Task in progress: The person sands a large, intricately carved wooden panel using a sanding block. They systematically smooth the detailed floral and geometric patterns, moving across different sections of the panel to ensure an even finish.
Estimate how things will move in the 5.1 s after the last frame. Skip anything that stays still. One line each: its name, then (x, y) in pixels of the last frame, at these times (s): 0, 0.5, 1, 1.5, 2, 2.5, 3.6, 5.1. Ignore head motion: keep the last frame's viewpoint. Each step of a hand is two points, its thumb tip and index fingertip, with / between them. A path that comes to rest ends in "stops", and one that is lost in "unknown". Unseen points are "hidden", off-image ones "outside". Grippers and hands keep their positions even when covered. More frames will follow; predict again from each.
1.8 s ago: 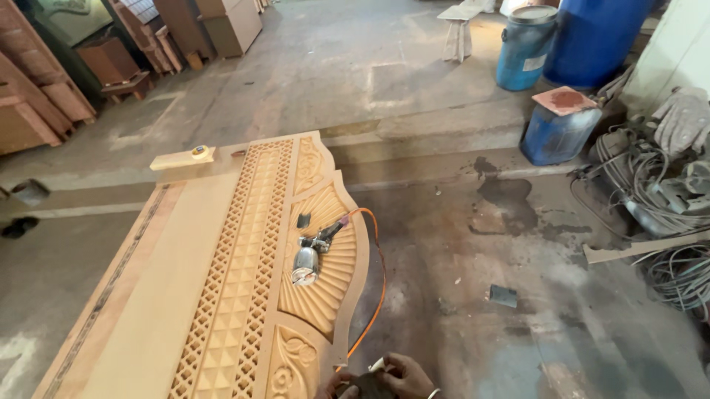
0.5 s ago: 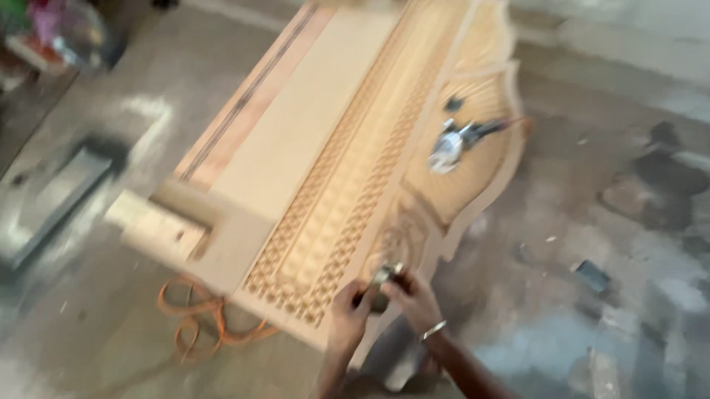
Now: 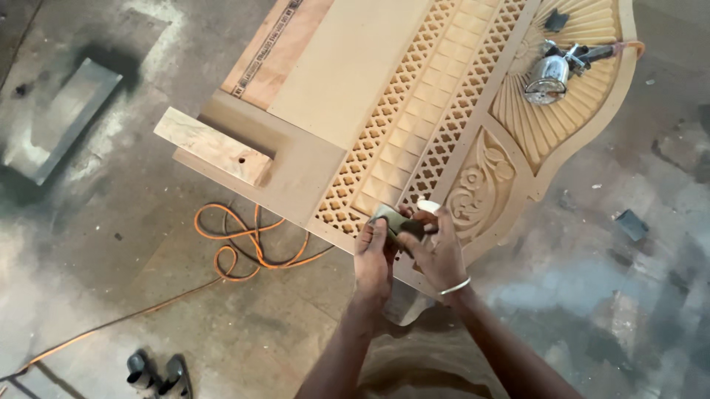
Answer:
folded dark gray-green sandpaper: (396, 225) (380, 233) (415, 226) (462, 213) (511, 224) (662, 236) outside outside
left hand: (381, 220)/(392, 213) (365, 240)/(370, 235) (408, 237)/(412, 232) (446, 221)/(458, 217) (492, 221)/(502, 220) (638, 228)/(647, 229) outside outside
right hand: (403, 237)/(421, 211) (390, 242)/(393, 231) (432, 233)/(431, 229) (480, 215)/(476, 214) (532, 228)/(529, 225) (682, 245)/(674, 239) outside outside

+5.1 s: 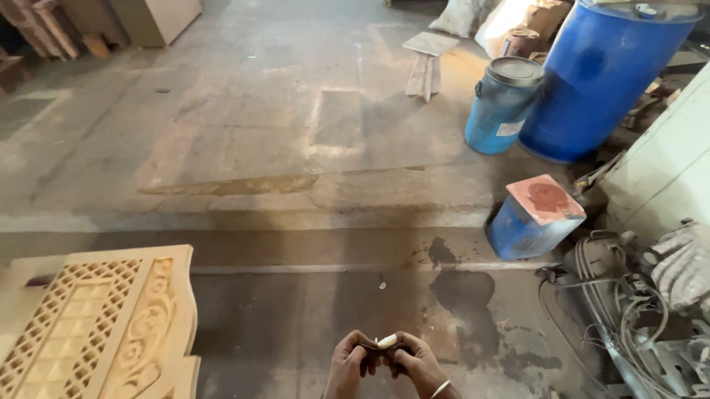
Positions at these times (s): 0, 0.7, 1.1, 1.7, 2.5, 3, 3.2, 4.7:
folded dark gray-green sandpaper: (379, 348) (324, 271) (307, 241) (294, 223) (213, 252) (167, 266) (157, 257) (137, 257)
left hand: (363, 345)/(371, 346) (310, 271)/(318, 269) (290, 238)/(297, 237) (280, 226)/(284, 225) (206, 249)/(209, 257) (158, 266)/(161, 268) (148, 261)/(149, 260) (124, 278)/(107, 291)
right hand: (393, 353)/(383, 346) (336, 271)/(330, 264) (322, 241)/(319, 237) (306, 221)/(302, 220) (221, 253)/(219, 253) (173, 264)/(179, 264) (161, 257)/(168, 256) (138, 258)/(135, 256)

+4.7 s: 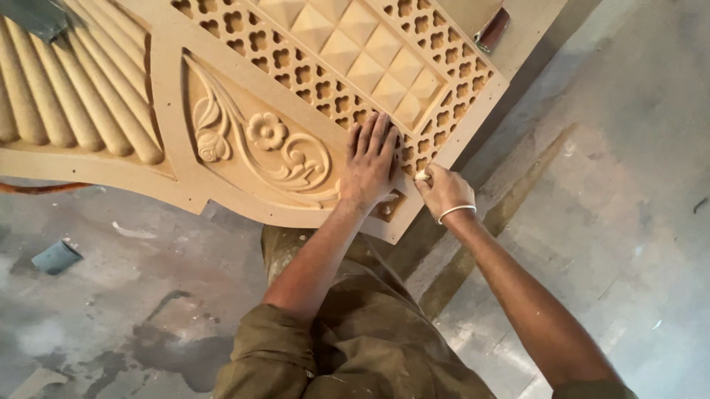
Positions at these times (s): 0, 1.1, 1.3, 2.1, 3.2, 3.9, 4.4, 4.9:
folded dark gray-green sandpaper: (423, 180) (419, 174) (425, 179) hidden hidden hidden (452, 163) hidden
left hand: (394, 158)/(391, 127) (379, 170)/(384, 133) (378, 173)/(384, 134) (386, 138)/(404, 101) (384, 128)/(394, 99) (387, 134)/(394, 108) (395, 153)/(394, 119) (425, 206)/(422, 186)
right hand: (418, 182)/(427, 175) (415, 179)/(426, 175) (416, 178)/(432, 175) (424, 188)/(422, 182) (413, 182)/(409, 174) (424, 185)/(432, 182) (450, 168)/(462, 165) (444, 171)/(445, 164)

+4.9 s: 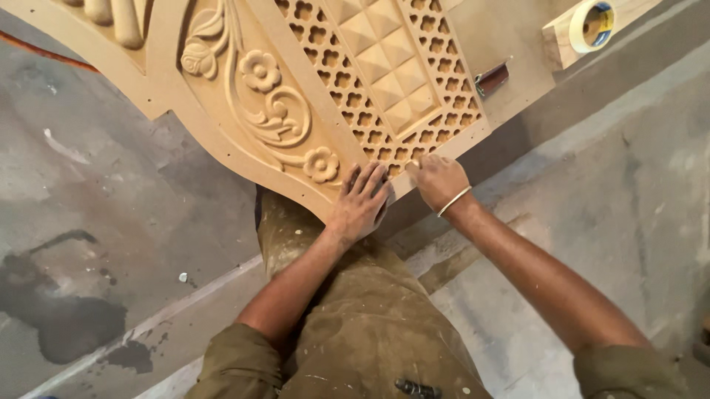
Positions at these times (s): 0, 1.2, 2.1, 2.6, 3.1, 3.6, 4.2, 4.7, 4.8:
folded dark gray-green sandpaper: hidden (440, 180) (441, 200) (448, 199) (445, 200) (435, 192) (425, 174) (415, 164) (413, 162)
left hand: (381, 202)/(385, 182) (414, 190)/(410, 178) (428, 188)/(430, 180) (434, 173)/(449, 176) (440, 195)/(438, 189) (426, 189)/(427, 180) (395, 128)/(401, 115) (396, 97)/(417, 68) (395, 98)/(416, 68)
right hand: (410, 175)/(412, 168) (438, 185)/(440, 176) (457, 185)/(453, 178) (461, 185)/(456, 178) (446, 191)/(448, 183) (434, 190)/(435, 189) (416, 175)/(430, 182) (414, 160)/(419, 164) (413, 158)/(422, 156)

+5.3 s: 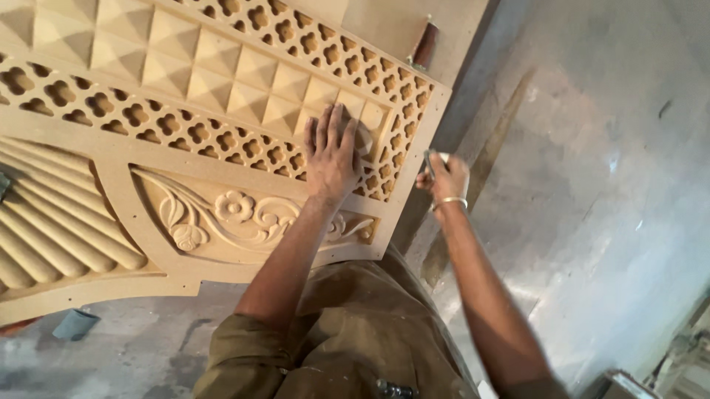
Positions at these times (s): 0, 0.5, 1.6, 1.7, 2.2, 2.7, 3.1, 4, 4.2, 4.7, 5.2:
folded dark gray-green sandpaper: (428, 165) (412, 150) hidden hidden hidden (435, 117) (429, 125) (430, 120) (434, 109) (445, 82) (439, 82)
left hand: (350, 153)/(351, 119) (350, 150)/(350, 118) (347, 148)/(349, 118) (344, 148)/(347, 119) (353, 150)/(347, 123) (385, 151)/(366, 131) (386, 151)/(366, 133) (383, 150)/(360, 130) (384, 150)/(361, 130) (389, 149)/(369, 137) (390, 148)/(370, 138)
right hand: (430, 157)/(427, 162) (408, 141)/(413, 149) (420, 144)/(423, 137) (415, 138)/(422, 135) (415, 147)/(407, 140) (432, 118)/(442, 112) (425, 118)/(438, 123) (427, 115)/(429, 116) (429, 123)/(427, 120) (443, 75)/(454, 67) (431, 85)/(443, 86)

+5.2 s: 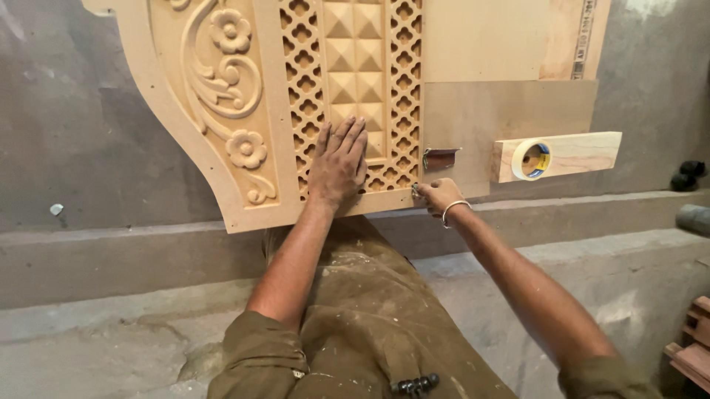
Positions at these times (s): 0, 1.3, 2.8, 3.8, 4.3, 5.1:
folded dark gray-green sandpaper: (417, 192) (432, 166) hidden hidden hidden (252, 166)
left hand: (361, 156)/(362, 132) (359, 188)/(352, 149) (261, 193)/(285, 155) (184, 75)/(212, 35) (225, 58)/(250, 24) (224, 133)/(256, 103)
right hand: (413, 186)/(416, 197) (426, 175)/(429, 170) (318, 187)/(318, 181) (264, 142)/(268, 128) (235, 164)/(242, 153) (256, 171)/(262, 166)

